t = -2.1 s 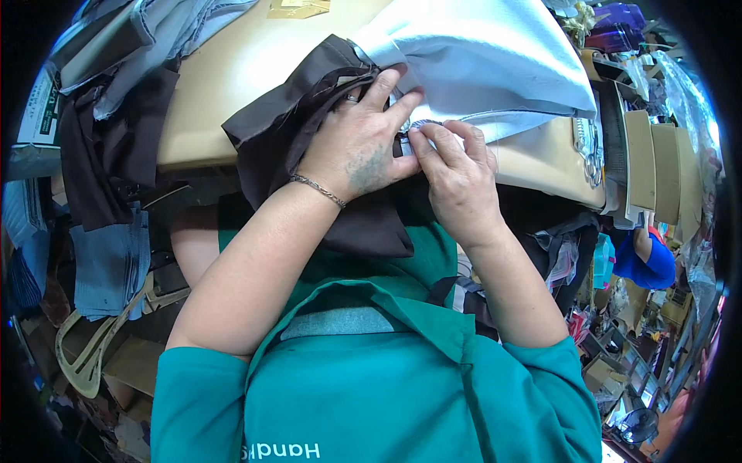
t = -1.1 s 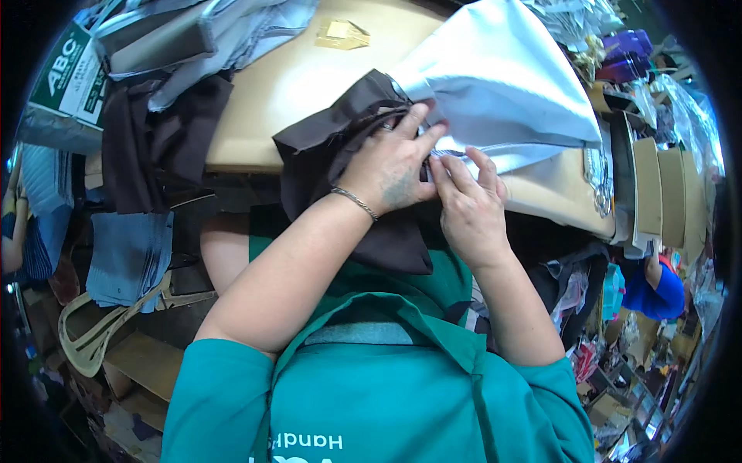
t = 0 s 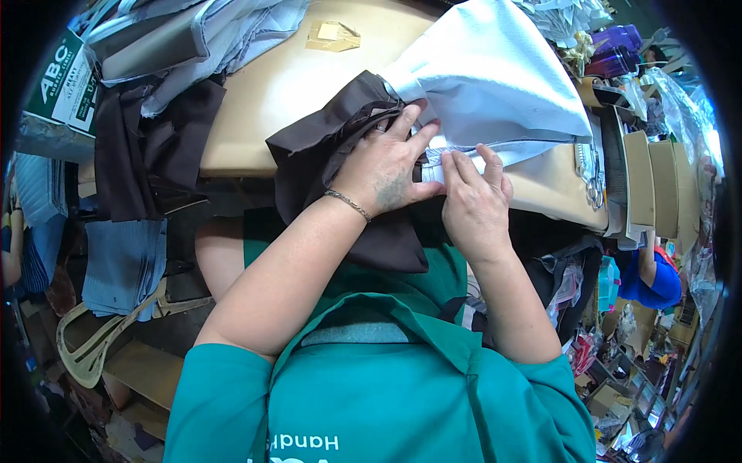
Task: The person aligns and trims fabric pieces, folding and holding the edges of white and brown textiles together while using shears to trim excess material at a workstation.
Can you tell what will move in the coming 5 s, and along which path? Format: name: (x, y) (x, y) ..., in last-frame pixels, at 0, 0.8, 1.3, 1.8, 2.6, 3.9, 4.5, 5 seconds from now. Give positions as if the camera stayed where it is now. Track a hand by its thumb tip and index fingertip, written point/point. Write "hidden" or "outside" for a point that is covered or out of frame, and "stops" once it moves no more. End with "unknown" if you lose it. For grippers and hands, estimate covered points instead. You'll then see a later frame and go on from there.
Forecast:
white fabric bag with brown lining: (441, 106) (444, 104) (446, 107) (444, 104) (440, 103) (441, 113) (441, 113) (438, 121)
left hand: (434, 181)/(433, 125) (435, 186)/(433, 125) (418, 181)/(428, 125) (428, 185)/(428, 127) (430, 187)/(432, 125) (388, 212)/(395, 193) (391, 249)/(391, 232) (348, 201)/(346, 206)
right hand: (451, 188)/(452, 156) (460, 176)/(453, 156) (432, 182)/(442, 159) (439, 177)/(469, 158) (464, 168)/(499, 161) (473, 204)/(477, 200) (371, 221)/(373, 203) (362, 251)/(378, 247)

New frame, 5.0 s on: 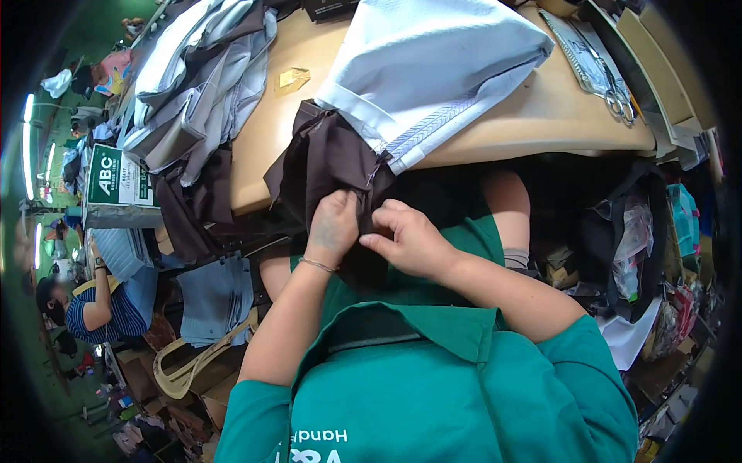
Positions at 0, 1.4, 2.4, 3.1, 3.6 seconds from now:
white fabric bag with brown lining: (388, 106) (440, 110) (428, 138) (415, 145) (405, 126)
left hand: (353, 202)/(356, 208) (438, 189)/(438, 150) (444, 193)/(436, 151) (444, 296)/(443, 212) (426, 197)/(412, 174)
right hand: (364, 240)/(381, 235) (430, 276)/(434, 265) (501, 50)/(529, 47) (495, 56)/(521, 51) (500, 64)/(522, 57)

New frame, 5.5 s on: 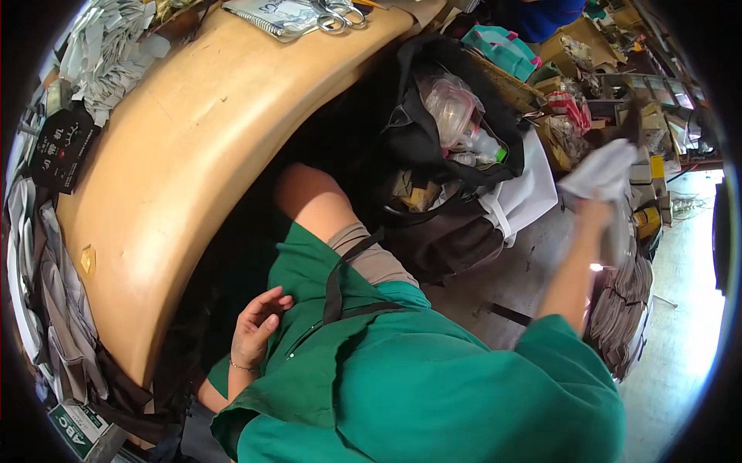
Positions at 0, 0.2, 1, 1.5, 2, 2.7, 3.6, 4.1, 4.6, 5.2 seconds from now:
white fabric bag with brown lining: (603, 171) (501, 215) (478, 236) hidden hidden hidden hidden hidden hidden hidden
white fabric bag with brown lining: hidden hidden hidden hidden (22, 283) hidden (138, 230) (145, 225) stops
left hand: (276, 319)/(277, 289) (263, 323)/(263, 293) (276, 308)/(267, 285) (179, 274)/(169, 259) unknown
right hand: (597, 188)/(593, 193) (477, 191)/(478, 189) (472, 202)/(494, 191) (460, 188)/(470, 180) (496, 206)/(500, 206) (444, 241)/(459, 230) (252, 176)/(259, 172) (246, 150)/(257, 147) (196, 166)/(204, 154) (193, 155)/(176, 152)

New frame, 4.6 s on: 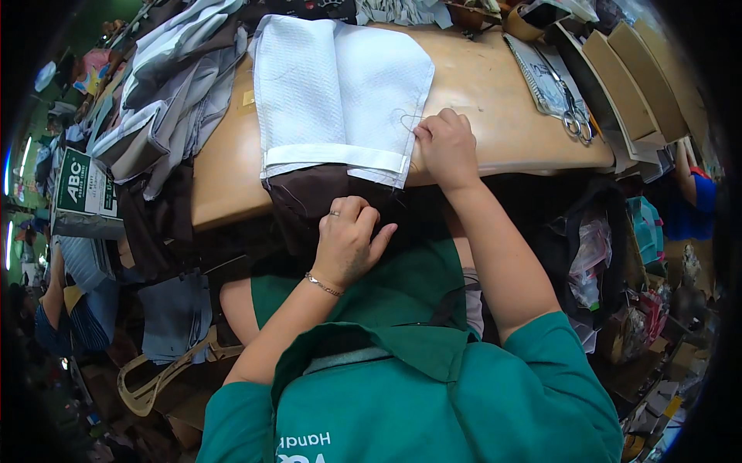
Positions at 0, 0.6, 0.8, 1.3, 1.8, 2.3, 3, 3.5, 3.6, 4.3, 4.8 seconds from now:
left hand: (389, 227)/(373, 220) (382, 195)/(375, 170) (373, 186)/(362, 154) (370, 190)/(366, 159) (413, 292)/(412, 284) (374, 251)/(353, 239) (378, 248)/(367, 241) (404, 306)/(402, 296) (422, 308)/(418, 302) (434, 322)/(409, 326) (370, 239)/(365, 252)
right hand: (417, 131)/(427, 128) (418, 121)/(408, 106) (410, 123)/(405, 119) (449, 208)/(459, 209) (389, 220)/(389, 203) (373, 220)/(369, 214) (364, 219)/(362, 205) (386, 230)/(378, 217) (387, 234)/(380, 225) (386, 239)/(388, 231) (393, 242)/(395, 238)

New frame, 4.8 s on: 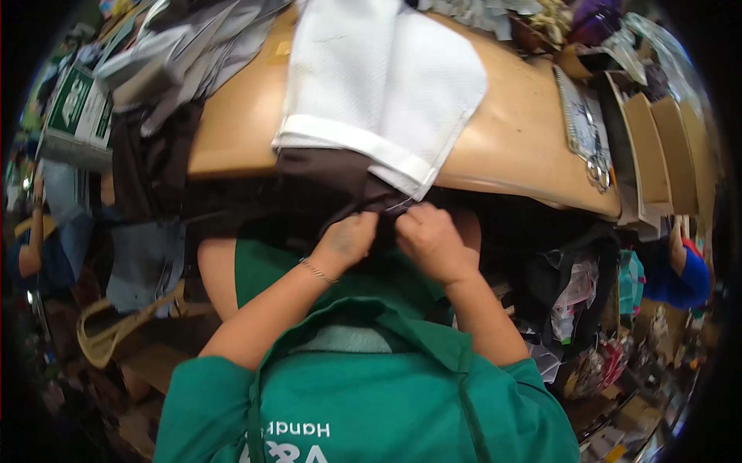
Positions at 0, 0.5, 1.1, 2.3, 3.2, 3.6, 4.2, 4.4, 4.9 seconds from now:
white fabric bag with brown lining: (373, 116) (364, 107) (409, 129) (397, 113) (376, 111) (382, 114) (374, 110) (358, 114) (348, 120)
left hand: (374, 227)/(365, 239) (324, 219)/(337, 204) (426, 240)/(407, 214) (330, 120)/(336, 127) (336, 132)/(334, 122) (349, 170)/(354, 154) (356, 181)/(352, 158) (322, 144)/(336, 148) (275, 133)/(262, 107)
right hand: (400, 235)/(403, 233) (362, 270)/(367, 256) (354, 303)/(362, 289) (567, 165)/(581, 147) (386, 163)/(388, 115) (349, 128)/(353, 102) (342, 87)/(346, 76) (335, 89)/(340, 85) (342, 109)/(347, 95)

